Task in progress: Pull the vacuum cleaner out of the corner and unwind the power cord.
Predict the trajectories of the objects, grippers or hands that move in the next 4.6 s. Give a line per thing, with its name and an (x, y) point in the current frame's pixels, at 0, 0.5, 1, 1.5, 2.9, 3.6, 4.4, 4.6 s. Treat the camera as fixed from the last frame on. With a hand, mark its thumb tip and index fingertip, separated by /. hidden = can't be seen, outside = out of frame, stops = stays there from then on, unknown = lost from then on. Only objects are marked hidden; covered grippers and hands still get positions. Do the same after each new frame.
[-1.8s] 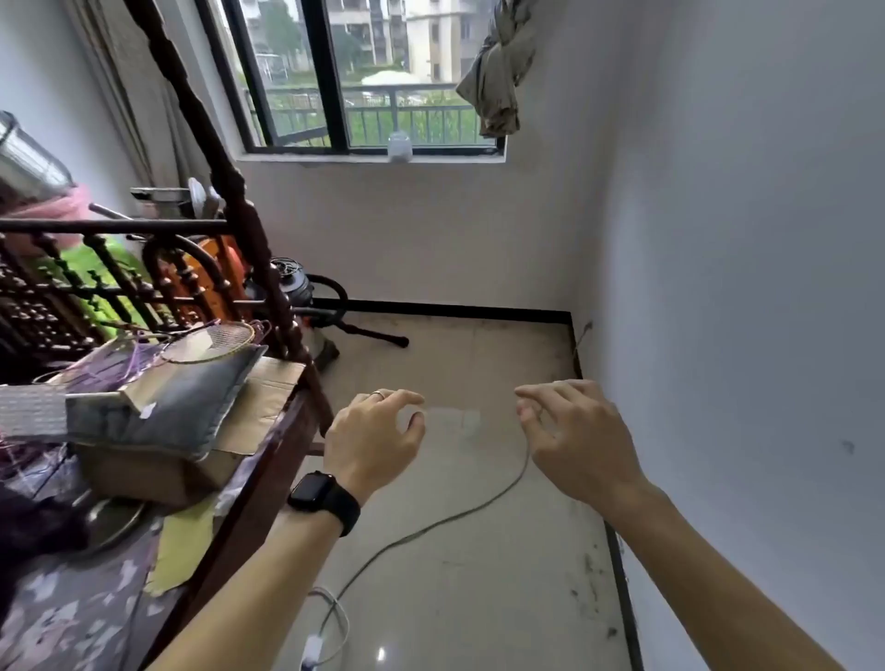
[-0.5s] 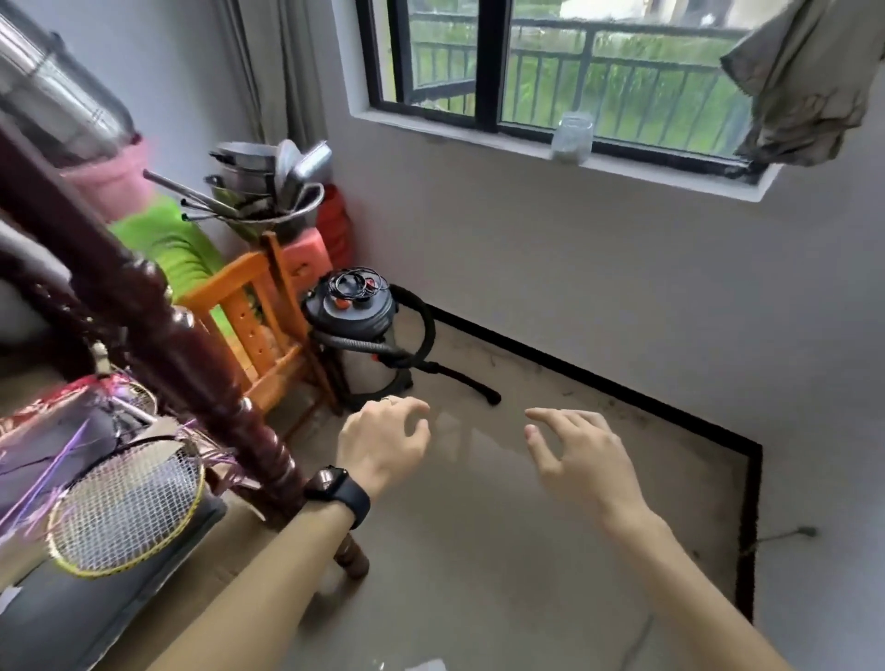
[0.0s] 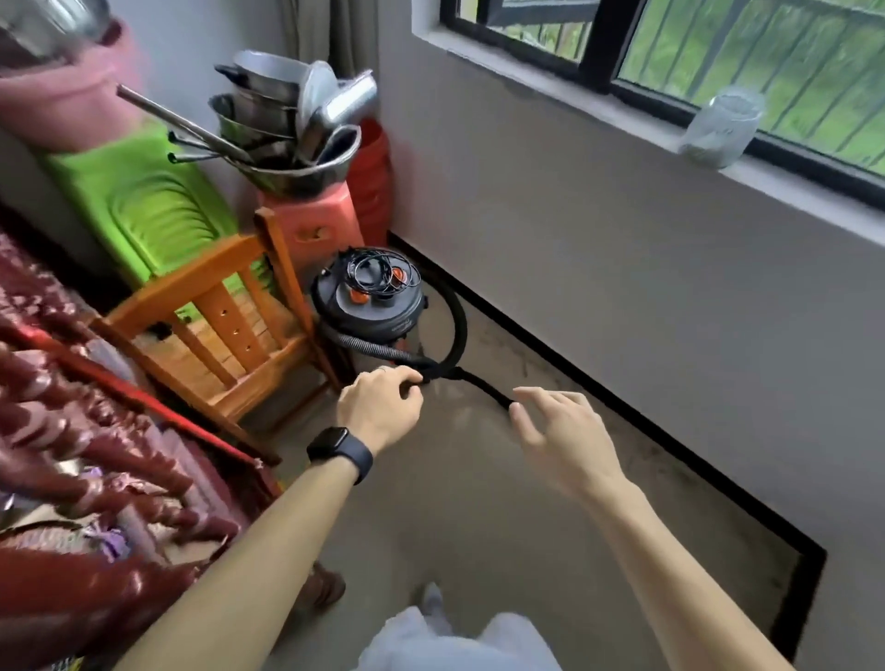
grey canister vacuum cleaner: (371, 304) (371, 304) (371, 304) (373, 299) (451, 441) (481, 585) outside outside
black power cord with plug: (373, 274) (373, 274) (373, 274) (374, 277) (475, 442) (523, 593) outside outside
black ribbed vacuum hose with brush nozzle: (436, 362) (436, 362) (436, 362) (431, 357) (564, 478) (575, 521) (523, 551) (506, 568)
left hand: (415, 386)/(421, 376) (406, 284)/(408, 280) (351, 290)/(327, 303) (352, 289)/(334, 310) (459, 480)/(437, 504) (538, 653)/outside outside outside
right hand: (516, 404)/(510, 391) (475, 269)/(469, 267) (398, 245)/(404, 243) (368, 265)/(388, 271) (480, 436)/(472, 411) (520, 582)/(480, 554) outside outside

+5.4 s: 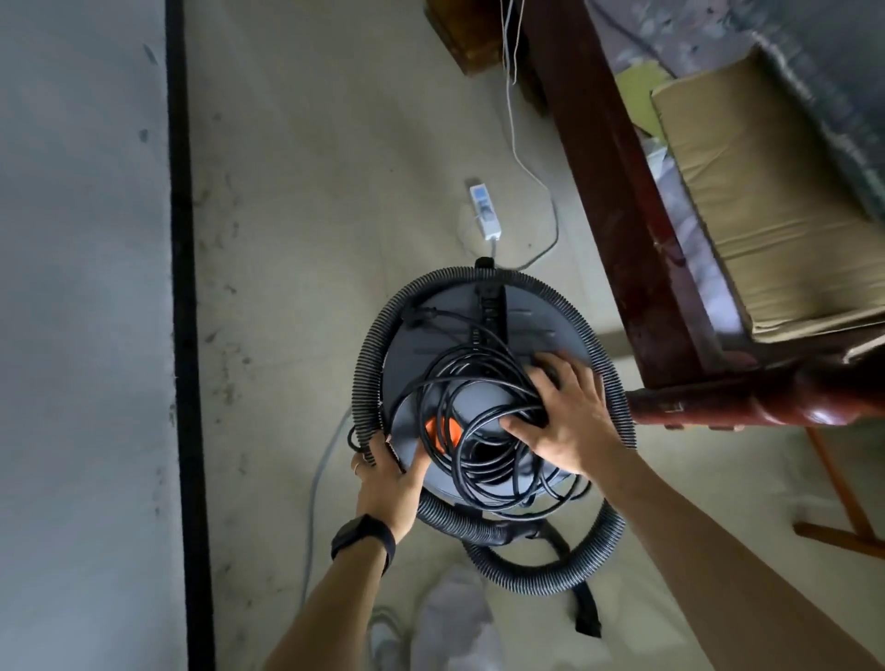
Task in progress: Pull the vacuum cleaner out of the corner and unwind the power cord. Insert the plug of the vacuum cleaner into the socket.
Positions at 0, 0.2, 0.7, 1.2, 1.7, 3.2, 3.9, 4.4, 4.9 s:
grey canister vacuum cleaner: (491, 394) (489, 397) (489, 414) stops
black power cord with plug: (484, 426) (484, 427) (490, 465) outside outside outside outside (459, 154) (544, 211)
black ribbed vacuum hose with brush nozzle: (532, 553) (529, 557) (505, 535) (505, 535) (505, 535) (505, 535) (505, 535) (505, 535) hidden
left hand: (424, 443)/(387, 434) (430, 430)/(382, 426) (378, 372)/(366, 327) outside outside outside outside (476, 151)/(485, 163) (543, 211)/(560, 208)
right hand: (500, 417)/(522, 368) (498, 413)/(515, 364) (530, 456)/(534, 431) (58, 315)/(62, 243) outside outside (395, 120)/(376, 89) (432, 179)/(420, 167) (504, 218)/(496, 219)

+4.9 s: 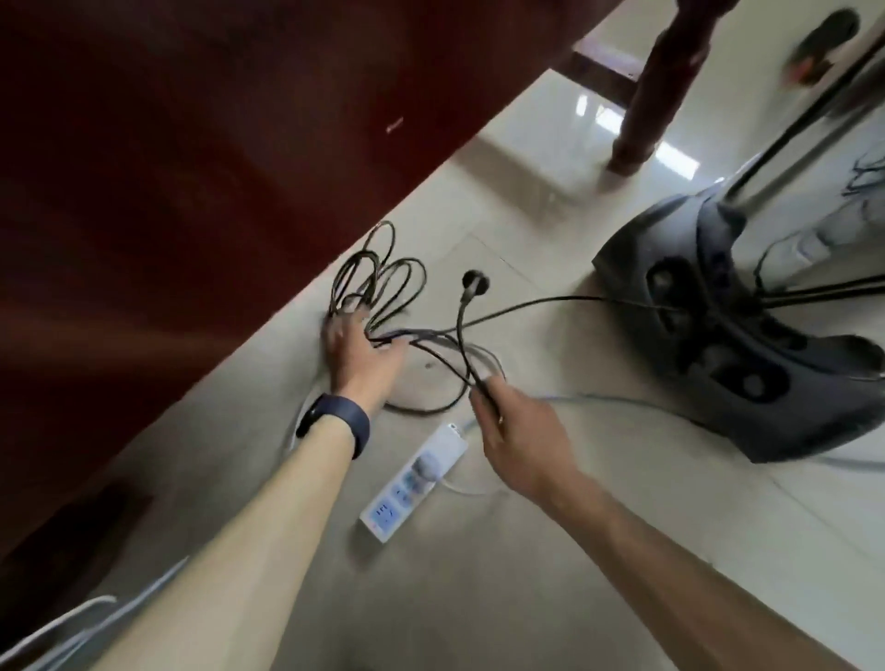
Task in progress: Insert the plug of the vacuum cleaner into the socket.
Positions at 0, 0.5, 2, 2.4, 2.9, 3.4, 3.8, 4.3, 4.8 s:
black power cord with plug: (408, 325) (397, 325) (378, 340) (387, 339) (396, 335) stops
left hand: (401, 335)/(373, 312) (381, 406)/(391, 377) (308, 440)/(311, 454) (369, 504)/(365, 499) (351, 513)/(353, 507) (360, 498)/(356, 523) (378, 496)/(358, 517) (380, 502)/(380, 511) (383, 493)/(368, 483)
right hand: (475, 391)/(487, 409) (444, 408)/(453, 412) (389, 474)/(393, 425) (426, 474)/(420, 429) (423, 468)/(419, 424) (422, 469)/(419, 424) (421, 469)/(417, 424) (421, 469)/(418, 424) (420, 461)/(426, 421)

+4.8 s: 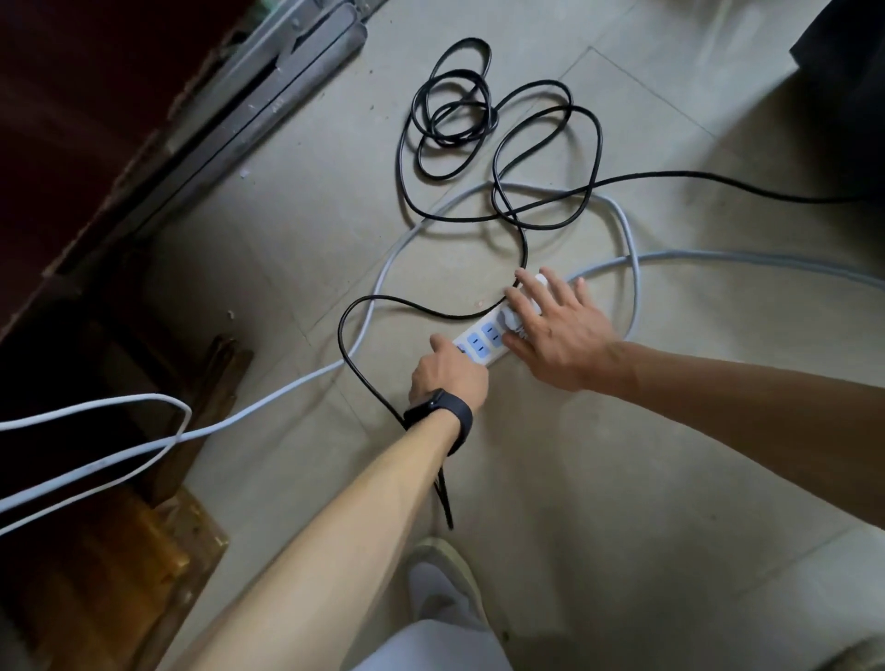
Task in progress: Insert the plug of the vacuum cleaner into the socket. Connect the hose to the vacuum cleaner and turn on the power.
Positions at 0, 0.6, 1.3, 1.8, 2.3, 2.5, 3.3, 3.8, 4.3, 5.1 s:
black power cord with plug: (487, 187) (489, 184) (482, 156) (507, 162) stops
left hand: (462, 366)/(446, 355) (451, 353)/(448, 344) (478, 330)/(464, 319) unknown
right hand: (505, 334)/(515, 295) (504, 337)/(516, 298) (563, 363)/(569, 328) unknown

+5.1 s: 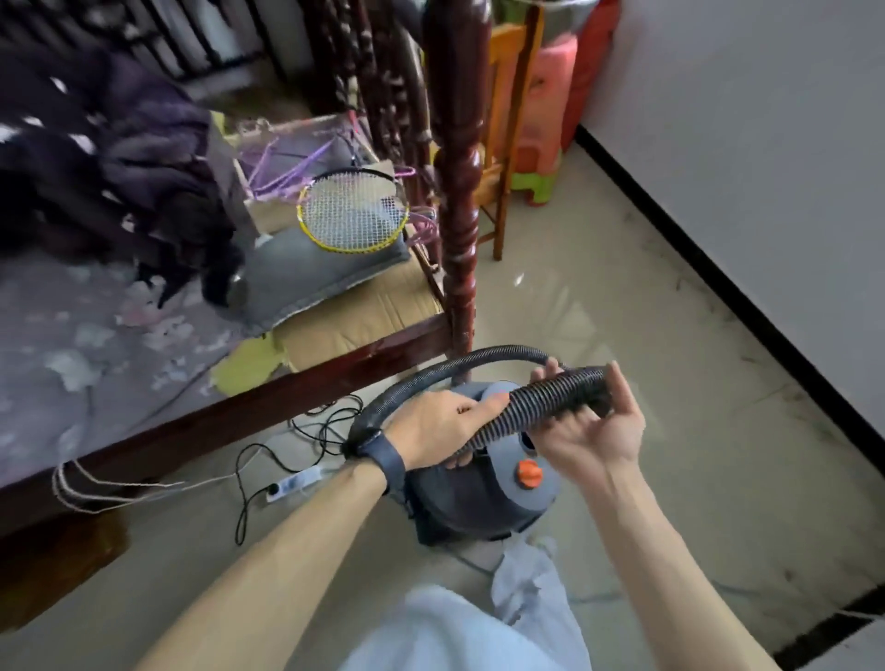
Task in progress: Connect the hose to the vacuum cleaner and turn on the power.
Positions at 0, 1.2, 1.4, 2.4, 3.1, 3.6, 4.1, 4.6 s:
black ribbed vacuum hose with brush nozzle: (532, 401) (714, 307) (748, 300) (873, 236) (746, 250) (741, 276) (716, 309) (648, 391)
left hand: (509, 394)/(467, 447) (586, 388)/(605, 359) (625, 364)/(636, 335) (823, 281)/(823, 270) (757, 254)/(742, 245) (769, 272)/(751, 267) (767, 306)/(753, 304) (592, 402)/(571, 407)
right hand: (599, 358)/(550, 360) (880, 268)/(767, 287) outside/(860, 279) outside (828, 170)/(842, 162) (838, 155)/(861, 158) (764, 223)/(788, 214) (624, 346)/(638, 344)

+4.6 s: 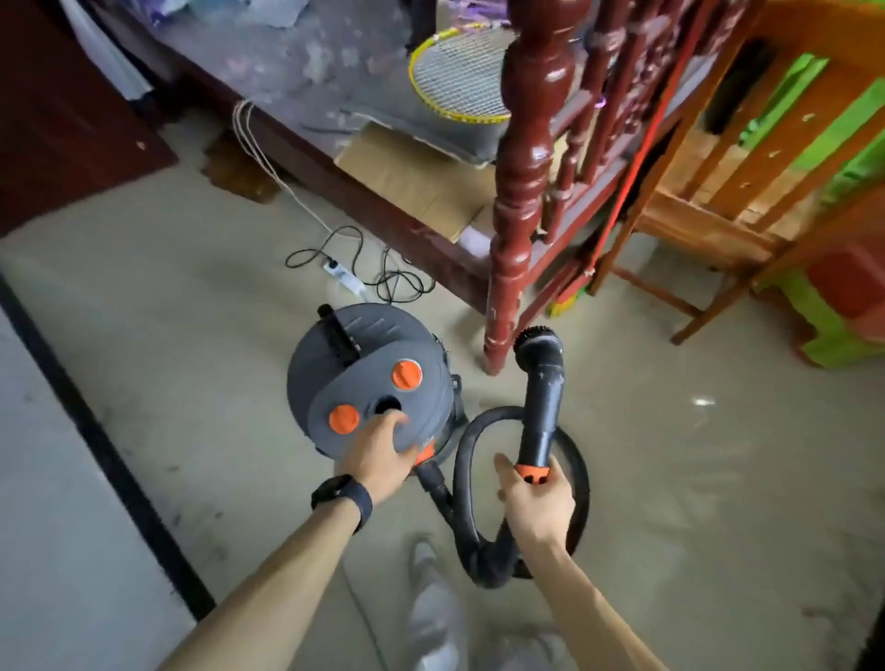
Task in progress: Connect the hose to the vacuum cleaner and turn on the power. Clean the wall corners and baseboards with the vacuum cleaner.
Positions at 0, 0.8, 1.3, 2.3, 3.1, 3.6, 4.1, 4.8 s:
black ribbed vacuum hose with brush nozzle: (505, 540) (464, 456) (460, 460) (462, 479) (442, 497) (494, 517) outside outside
left hand: (417, 446)/(406, 424) (409, 381)/(392, 383) (389, 389)/(399, 381) (403, 385)/(390, 387) (339, 429)/(326, 436) (380, 440)/(377, 424) outside/(836, 658) outside
right hand: (502, 458)/(517, 478) (462, 413)/(471, 415) (457, 417)/(466, 419) (453, 439)/(463, 438) (426, 451)/(438, 451) (487, 460)/(505, 467) outside outside

